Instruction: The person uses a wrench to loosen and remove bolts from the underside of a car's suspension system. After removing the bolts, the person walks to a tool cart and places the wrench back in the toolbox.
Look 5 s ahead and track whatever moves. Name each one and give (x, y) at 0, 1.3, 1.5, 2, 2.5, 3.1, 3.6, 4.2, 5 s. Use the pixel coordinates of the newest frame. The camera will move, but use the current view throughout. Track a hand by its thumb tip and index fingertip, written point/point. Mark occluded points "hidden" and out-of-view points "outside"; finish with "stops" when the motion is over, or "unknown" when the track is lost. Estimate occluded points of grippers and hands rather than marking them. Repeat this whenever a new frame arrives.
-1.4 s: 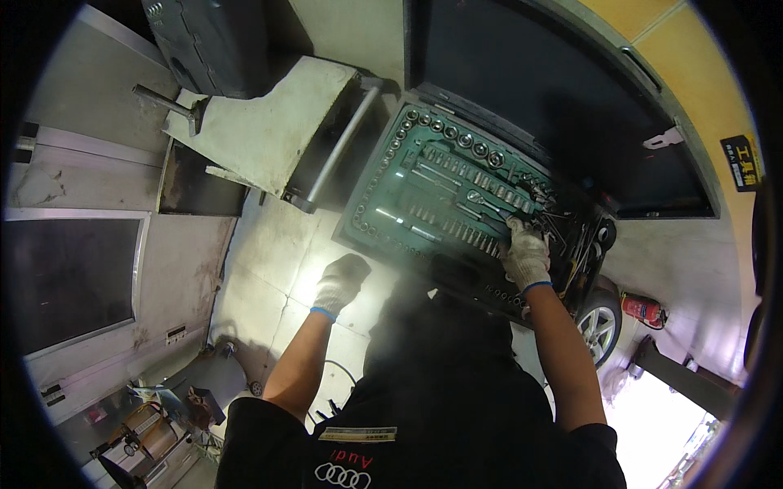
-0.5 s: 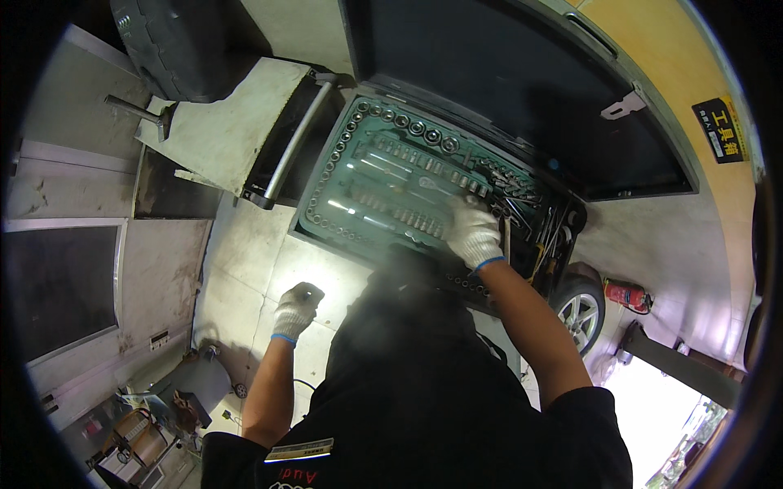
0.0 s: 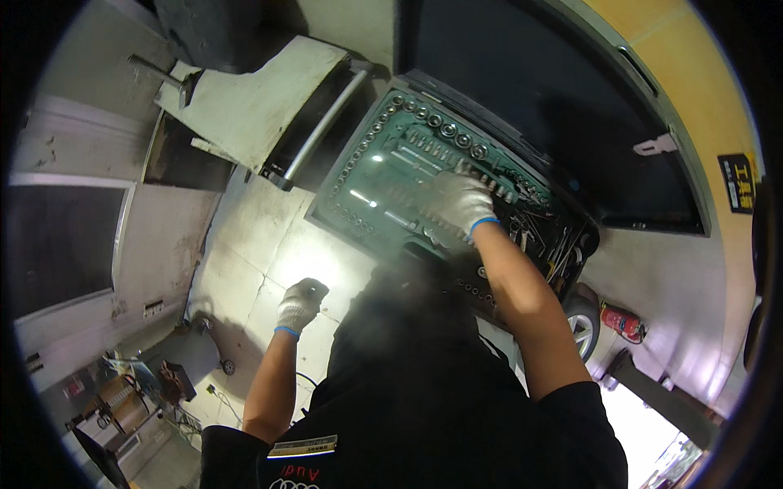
ratchet wrench: hidden hidden hidden (362, 228) (290, 333) (271, 448) outside (265, 469) outside
small metal socket bit: (313, 289) (291, 308) (304, 341) (351, 401) hidden hidden hidden hidden hidden
left hand: (326, 289)/(322, 292) (294, 307)/(295, 312) (307, 341)/(308, 346) (350, 399)/(359, 402) (398, 449)/(408, 444) (369, 473)/(374, 466) (372, 476)/(378, 475) outside outside
right hand: (429, 191)/(445, 189) (511, 205)/(516, 179) (511, 195)/(518, 175) (354, 246)/(351, 238) (301, 354)/(304, 346) (261, 437)/(258, 431) outside/(268, 488) (270, 478)/(271, 475) outside

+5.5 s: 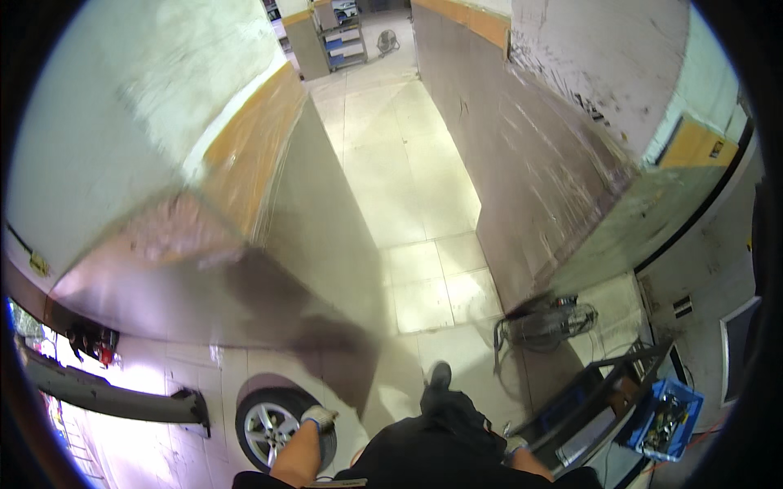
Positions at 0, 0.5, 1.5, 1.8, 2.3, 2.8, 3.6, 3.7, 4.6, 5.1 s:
ratchet wrench: (507, 434) (504, 224) (448, 78) (434, 70) (416, 60) (411, 53) (408, 26) (410, 27) (420, 17) (410, 12)
small metal socket bit: (334, 414) (382, 246) hidden hidden hidden hidden hidden hidden hidden hidden
left hand: (340, 411)/(331, 411) (384, 242)/(382, 252) (364, 138)/(363, 143) (364, 94)/(362, 99) (357, 76)/(356, 78) (353, 59)/(352, 61) (370, 43)/(369, 44) (371, 42)/(370, 43) (382, 29)/(380, 31) (389, 17)/(388, 19)
right hand: (501, 440)/(507, 444) (500, 239)/(504, 244) (444, 83)/(446, 85) (433, 93)/(438, 96) (414, 62)/(416, 63) (409, 53)/(412, 55) (406, 27)/(407, 28) (408, 28)/(409, 28) (418, 18)/(419, 18) (419, 20)/(421, 21)

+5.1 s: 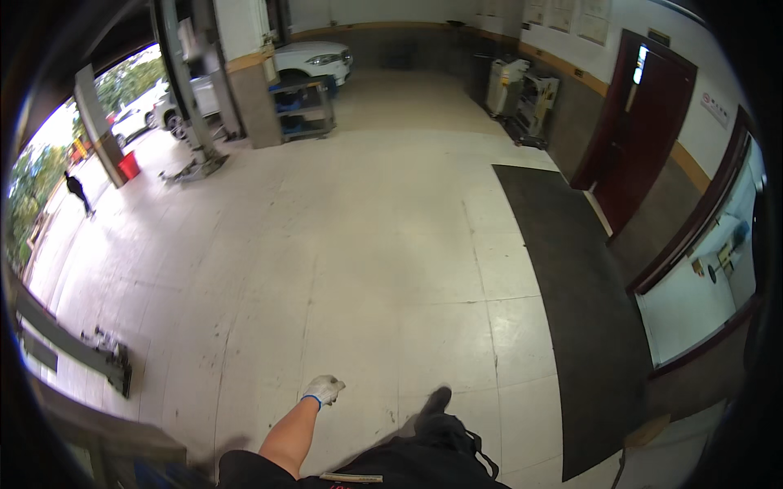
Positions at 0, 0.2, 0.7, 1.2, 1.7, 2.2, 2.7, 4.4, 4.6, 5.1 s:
ratchet wrench: (482, 378) (467, 312) (433, 191) (437, 138) (439, 108) (473, 96) (444, 69) (452, 42) stops
small metal socket bit: hidden hidden hidden hidden hidden (448, 79) (440, 66) hidden hidden hidden
left hand: (343, 387)/(337, 392) (391, 305)/(381, 303) (527, 166)/(527, 168) (501, 123)/(501, 124) (470, 94)/(471, 97) (451, 78)/(449, 81) (441, 65)/(441, 67) (449, 45)/(450, 47) stops
right hand: outside (506, 434)/(508, 437) (452, 203)/(453, 207) (486, 164)/(488, 170) (444, 112)/(442, 115) (470, 96)/(471, 100) (446, 71)/(446, 72) (448, 38)/(448, 38) stops

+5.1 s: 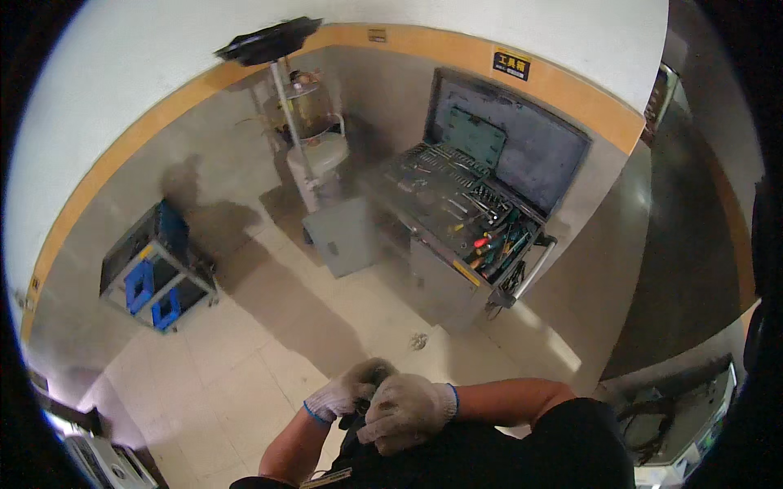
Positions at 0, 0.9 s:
ratchet wrench: (365, 406) (345, 217)
left hand: (380, 394)/(394, 374) (342, 190)/(352, 201)
right hand: (384, 447)/(363, 439) (345, 215)/(341, 198)

